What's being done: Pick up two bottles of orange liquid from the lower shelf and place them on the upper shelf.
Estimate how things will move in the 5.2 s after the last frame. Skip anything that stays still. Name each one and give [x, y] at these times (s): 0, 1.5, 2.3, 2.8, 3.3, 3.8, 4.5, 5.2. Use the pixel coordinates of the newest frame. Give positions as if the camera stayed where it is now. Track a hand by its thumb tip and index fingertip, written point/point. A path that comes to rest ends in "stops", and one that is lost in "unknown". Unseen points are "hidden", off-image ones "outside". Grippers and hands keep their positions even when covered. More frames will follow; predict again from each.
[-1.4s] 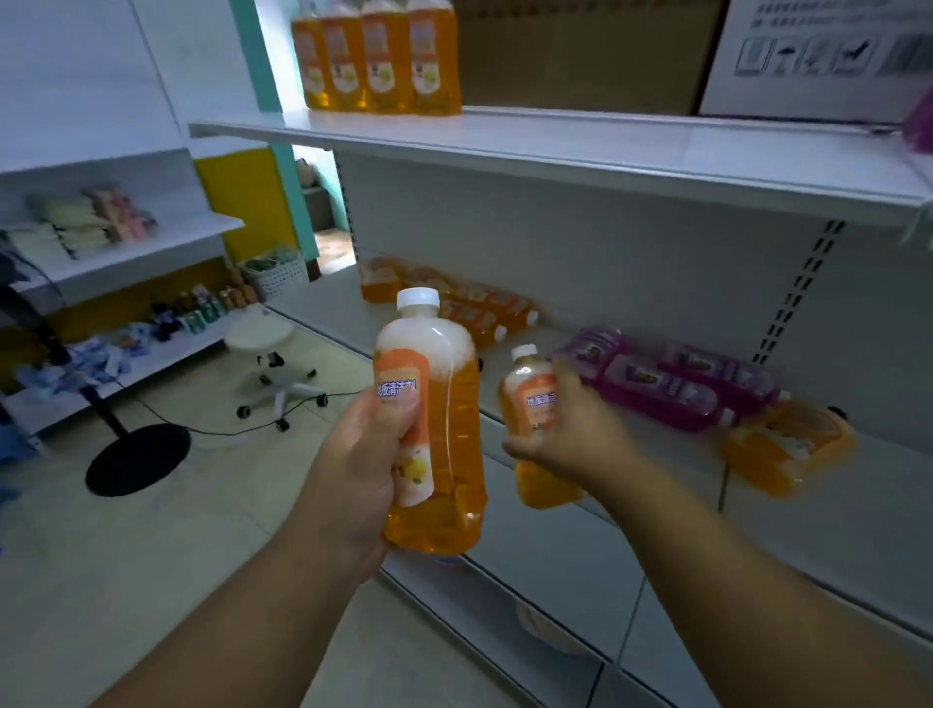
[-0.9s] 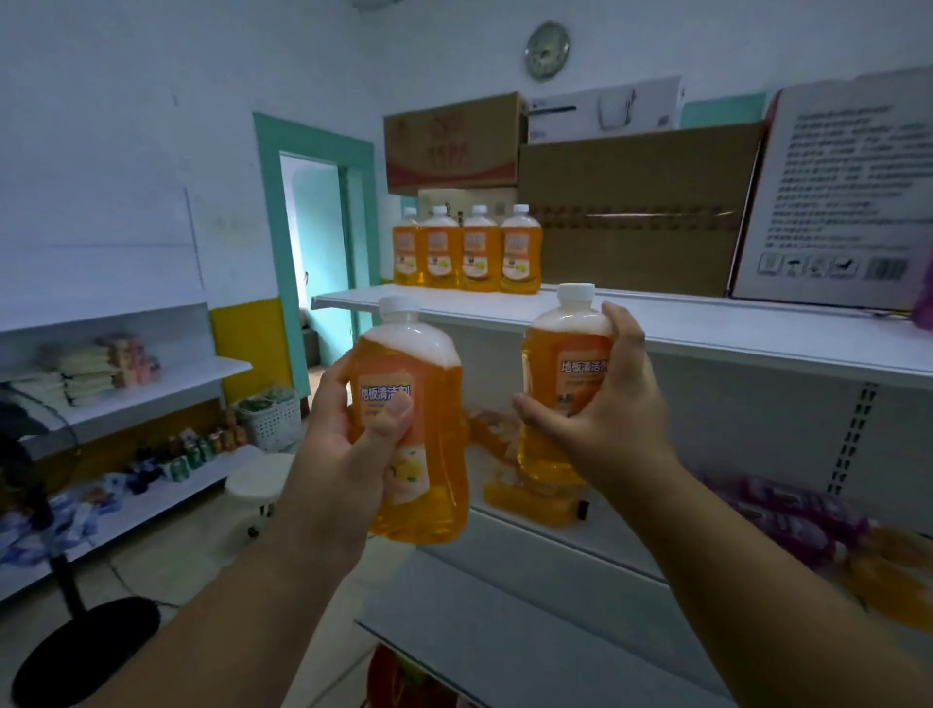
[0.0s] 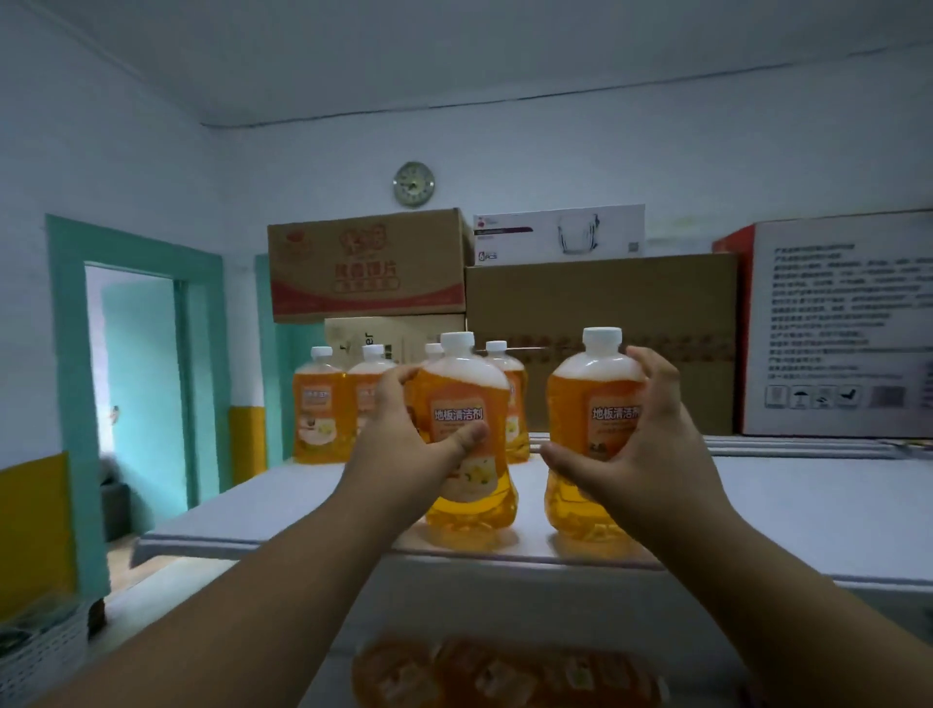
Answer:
white-capped orange cleaner bottle: [464, 435] [563, 406] [575, 406] stops
white-capped orange cleaner bottle: [598, 435] [655, 426] [437, 431] [309, 419] [315, 413] [312, 421] stops
left hand: [480, 419]/[421, 360] [585, 396]/[576, 338] [407, 506]/[391, 457] [296, 481]/[295, 470] [303, 464]/[289, 458] [284, 466]/[270, 466] outside [430, 673]/[367, 678]
right hand: [543, 454]/[623, 347] [610, 444]/[672, 354] [407, 441]/[445, 358] [269, 425]/[318, 359] [285, 424]/[324, 356] [272, 419]/[309, 358] outside/[403, 678] [428, 695]/[454, 644]

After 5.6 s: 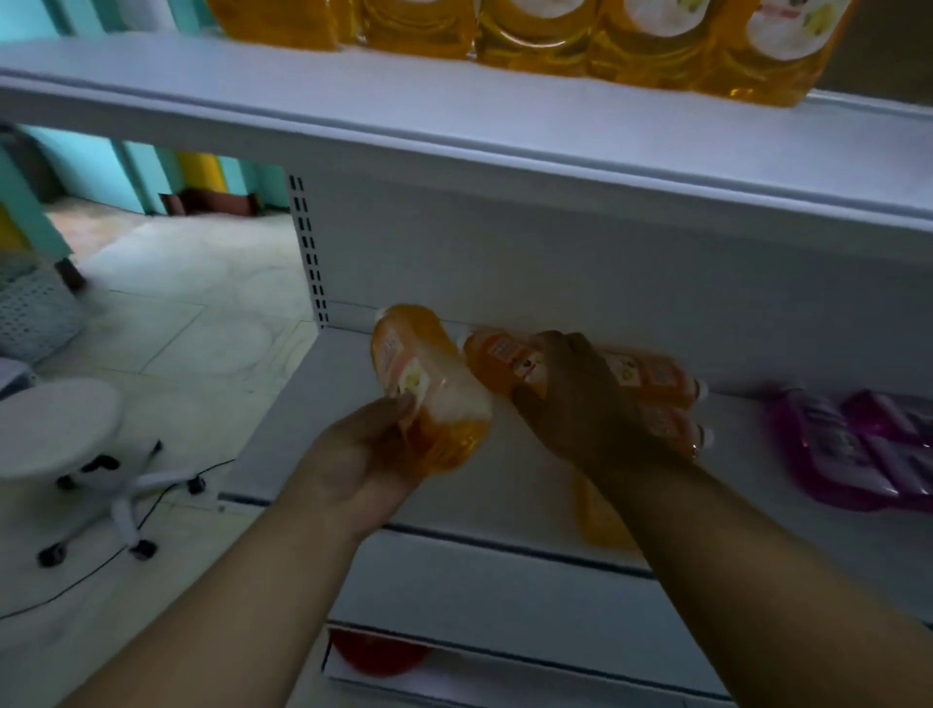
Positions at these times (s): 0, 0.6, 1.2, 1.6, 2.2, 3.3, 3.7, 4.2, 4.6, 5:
white-capped orange cleaner bottle: [427, 387] [375, 538] outside hidden outside outside outside stops
white-capped orange cleaner bottle: [518, 365] [451, 406] [226, 465] [493, 31] outside outside outside outside outside outside
left hand: [432, 399]/[453, 389] [453, 576]/[354, 496] unknown
right hand: [511, 385]/[537, 341] [428, 435]/[460, 356] outside/[147, 390] unknown

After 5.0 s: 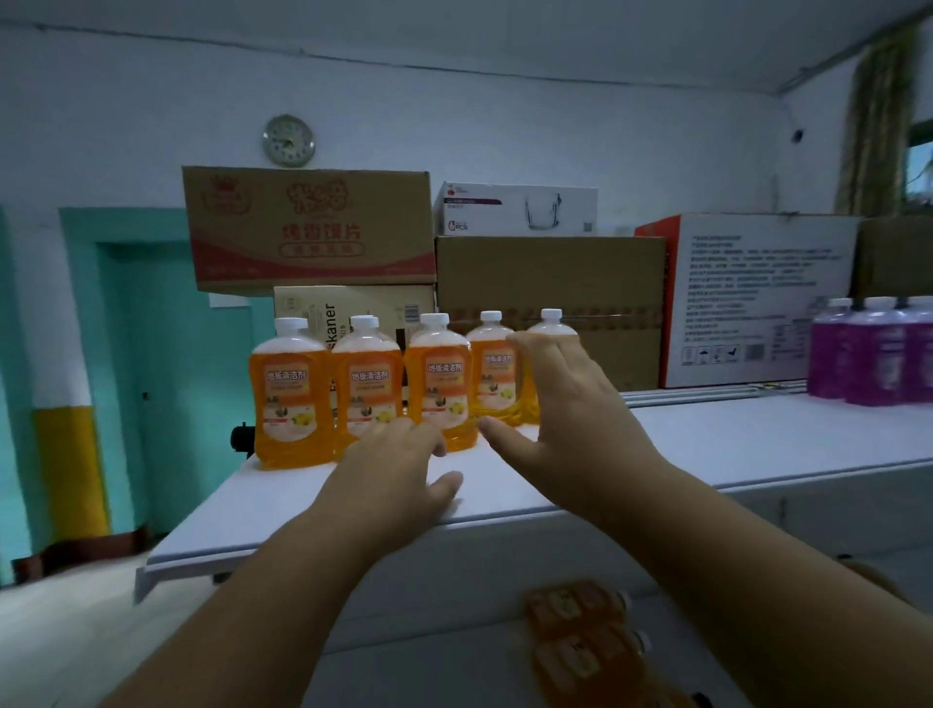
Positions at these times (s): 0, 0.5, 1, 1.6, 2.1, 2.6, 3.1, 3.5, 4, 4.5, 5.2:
black-capped orange cleaner bottle: [668, 699] [668, 699] outside [612, 698] outside outside outside outside [575, 473] [477, 408] [473, 406]
white-capped orange cleaner bottle: [590, 657] [590, 657] [590, 657] [589, 666] [619, 706] outside [767, 700] [909, 543] [608, 392] [538, 389] [506, 379]
left hand: [468, 465]/[453, 445] outside outside/[609, 706] [603, 696]/[583, 702] outside outside outside/[560, 690] outside/[702, 600] [576, 441]/[490, 356] [490, 387]/[419, 320] [485, 395]/[408, 327]
right hand: [473, 421]/[500, 336] [826, 673]/[775, 556] [732, 669]/[723, 617] [634, 672]/[621, 628] [609, 705]/[629, 698] outside/[614, 625] outside/[798, 600] outside [572, 405]/[635, 313] [526, 422]/[557, 323] [494, 406]/[533, 323]

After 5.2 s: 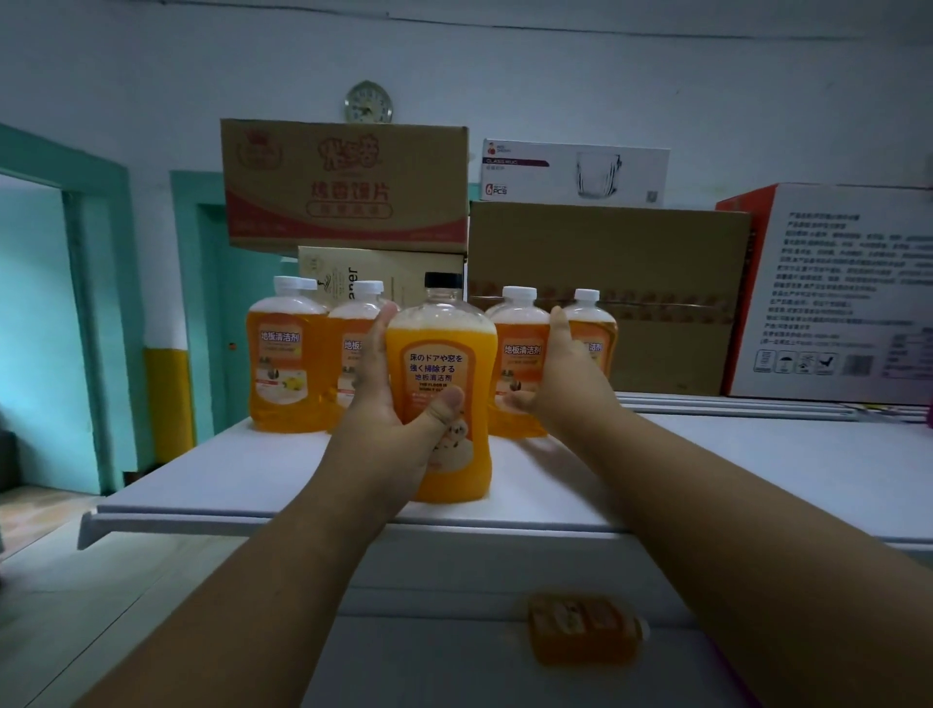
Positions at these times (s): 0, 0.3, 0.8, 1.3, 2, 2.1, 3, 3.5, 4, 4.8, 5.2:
black-capped orange cleaner bottle: [442, 391] [455, 392] outside hidden outside outside outside outside outside hidden hidden
left hand: [457, 379]/[381, 292] [480, 406]/[397, 292] outside unknown
right hand: [500, 393]/[558, 303] [520, 327]/[542, 302] outside unknown

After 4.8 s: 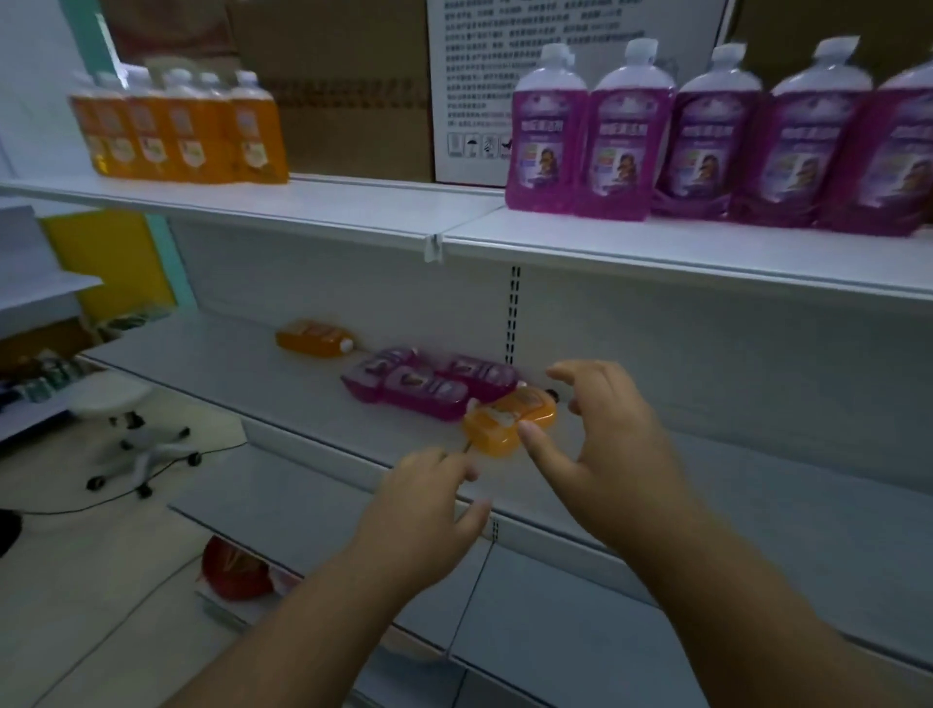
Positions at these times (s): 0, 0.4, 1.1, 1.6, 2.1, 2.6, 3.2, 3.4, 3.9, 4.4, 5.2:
black-capped orange cleaner bottle: [510, 418] [517, 416] [477, 428] [181, 370] [176, 341] [179, 326] [151, 342] [133, 336] [50, 332] outside [149, 143]
white-capped orange cleaner bottle: [315, 339] [315, 339] [315, 339] [315, 339] [304, 336] [303, 352] [290, 376] [250, 353] [172, 356] [47, 168] [201, 136]
left hand: [490, 492]/[481, 467] [522, 433]/[506, 413] [489, 432]/[459, 396] [129, 336]/[144, 335] [140, 311]/[143, 303] [134, 293]/[153, 291] [83, 312]/[122, 300] [60, 308]/[98, 291] outside outside [71, 119]/[70, 85]
right hand: [520, 428]/[540, 375] [548, 409]/[570, 372] [510, 369]/[520, 349] [237, 364]/[255, 343] [253, 335]/[281, 316] [255, 341]/[264, 347] [235, 361]/[297, 330] [198, 348]/[254, 305] [103, 342]/[170, 314] outside [184, 148]/[188, 78]

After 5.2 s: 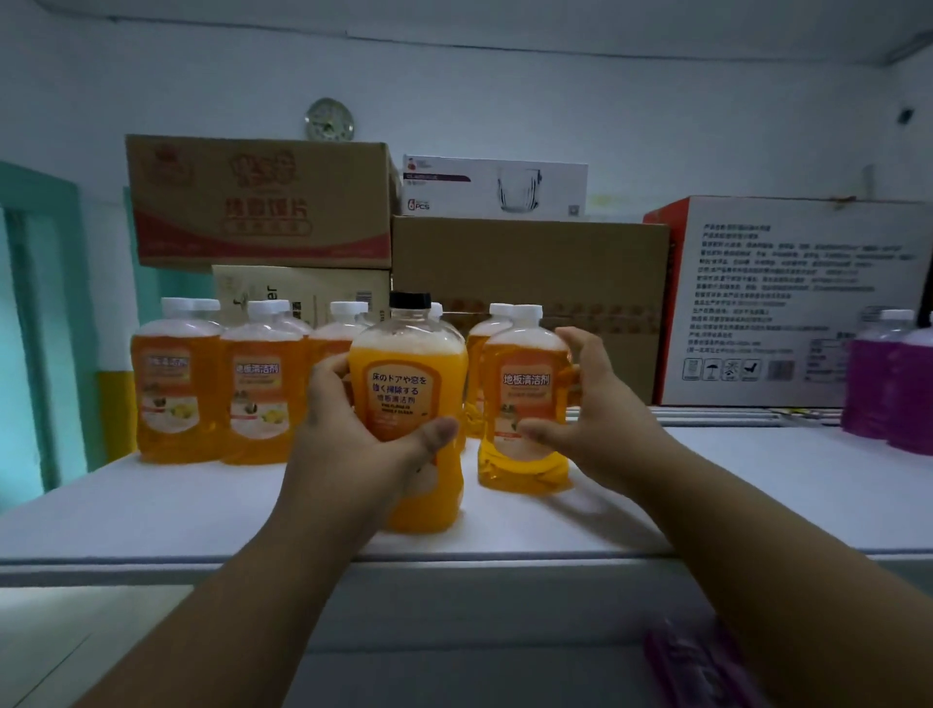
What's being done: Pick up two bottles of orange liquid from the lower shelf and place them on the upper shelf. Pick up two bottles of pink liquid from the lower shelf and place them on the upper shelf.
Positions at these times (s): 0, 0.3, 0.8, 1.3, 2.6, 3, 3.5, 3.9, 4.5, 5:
black-capped orange cleaner bottle: [411, 416] [406, 416] [405, 415] [552, 413] outside outside outside outside outside outside
white-capped orange cleaner bottle: [526, 401] [508, 388] [502, 381] [482, 347] hidden hidden hidden hidden hidden hidden
left hand: [449, 422]/[361, 348] [445, 424]/[358, 350] [451, 428]/[370, 358] [599, 464]/[523, 348] outside outside outside outside outside outside
right hand: [514, 424]/[547, 329] [502, 416]/[530, 329] [495, 405]/[534, 324] [537, 368]/[580, 279] outside outside outside outside outside outside

